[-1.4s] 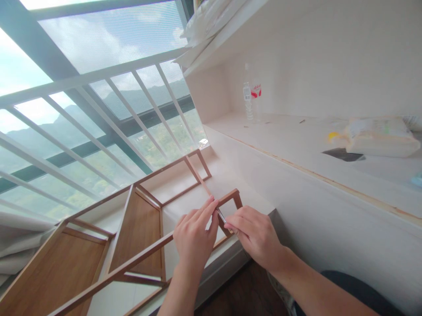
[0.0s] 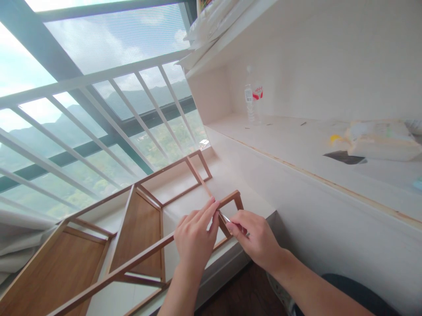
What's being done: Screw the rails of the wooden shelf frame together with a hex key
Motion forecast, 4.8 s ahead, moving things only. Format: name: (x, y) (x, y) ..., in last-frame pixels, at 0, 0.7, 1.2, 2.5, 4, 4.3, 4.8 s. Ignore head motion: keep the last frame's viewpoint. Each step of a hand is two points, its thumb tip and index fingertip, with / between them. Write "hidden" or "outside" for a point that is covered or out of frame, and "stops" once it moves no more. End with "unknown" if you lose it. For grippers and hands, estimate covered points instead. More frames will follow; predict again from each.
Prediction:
right hand: (229, 224)/(232, 232) (228, 222)/(224, 226) (229, 218)/(230, 230) (226, 228)/(226, 233) (226, 227)/(233, 239) stops

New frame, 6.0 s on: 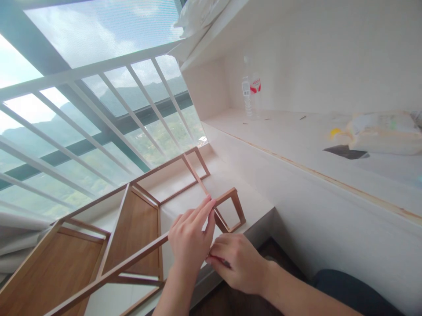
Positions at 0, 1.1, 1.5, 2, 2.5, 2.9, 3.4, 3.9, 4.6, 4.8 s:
small metal hex key: hidden (219, 227) (217, 227) (219, 216) stops
right hand: (208, 259)/(215, 266) (229, 236)/(220, 230) (224, 236)/(215, 229) (226, 229)/(216, 222) (227, 228)/(217, 221) (227, 225)/(215, 218) (224, 231)/(214, 221) (226, 227)/(216, 218) stops

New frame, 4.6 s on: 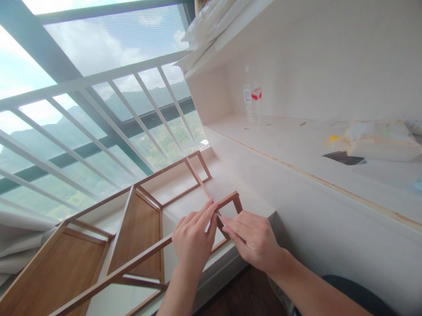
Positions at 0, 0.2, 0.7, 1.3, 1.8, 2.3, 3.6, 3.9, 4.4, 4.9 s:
right hand: (227, 230)/(218, 221) (227, 229)/(219, 220) (224, 227)/(232, 245) (223, 222)/(219, 241) (226, 223)/(233, 242) (229, 222)/(234, 236) (226, 215)/(222, 236) (229, 211)/(227, 230) (227, 221)/(235, 236) (228, 221)/(236, 235)

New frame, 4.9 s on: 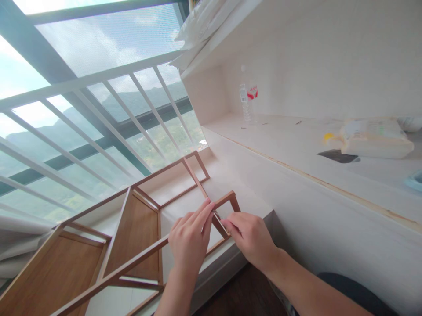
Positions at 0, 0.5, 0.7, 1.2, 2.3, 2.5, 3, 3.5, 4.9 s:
small metal hex key: (219, 219) (219, 221) (218, 222) (215, 221) (215, 225) (218, 225) (219, 224) (222, 226) (218, 216)
right hand: (224, 221)/(232, 235) (216, 230)/(228, 241) (214, 229)/(226, 242) (216, 219)/(212, 243) (217, 223)/(205, 247) (220, 219)/(220, 247) (220, 220)/(229, 244) (220, 218)/(229, 238) (214, 220)/(220, 228)

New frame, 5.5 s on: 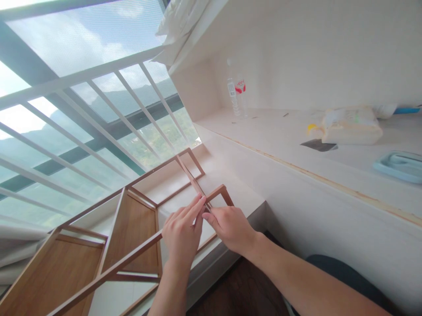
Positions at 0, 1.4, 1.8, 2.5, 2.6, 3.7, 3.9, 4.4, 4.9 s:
right hand: (202, 213)/(211, 224) (204, 211)/(217, 229) (207, 208)/(215, 233) (207, 211)/(213, 229) (206, 213)/(212, 233) (208, 211)/(220, 230) (207, 211)/(219, 230) (205, 211)/(218, 229) (202, 211)/(213, 231)

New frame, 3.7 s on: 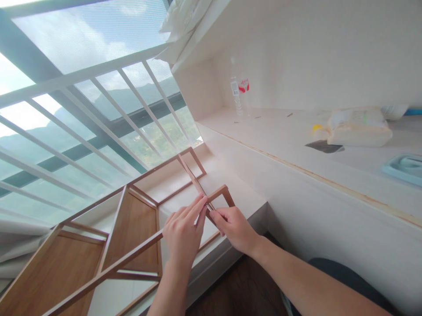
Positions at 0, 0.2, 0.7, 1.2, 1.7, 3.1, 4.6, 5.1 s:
small metal hex key: (210, 208) (209, 209) (210, 208) (209, 209) hidden (209, 217) (211, 220) (213, 217)
right hand: (210, 211)/(221, 231) (208, 212)/(220, 231) (207, 211)/(219, 229) (203, 211)/(214, 231) (204, 204)/(215, 226) (209, 216)/(211, 233) (212, 219)/(218, 231) (214, 214)/(216, 221)

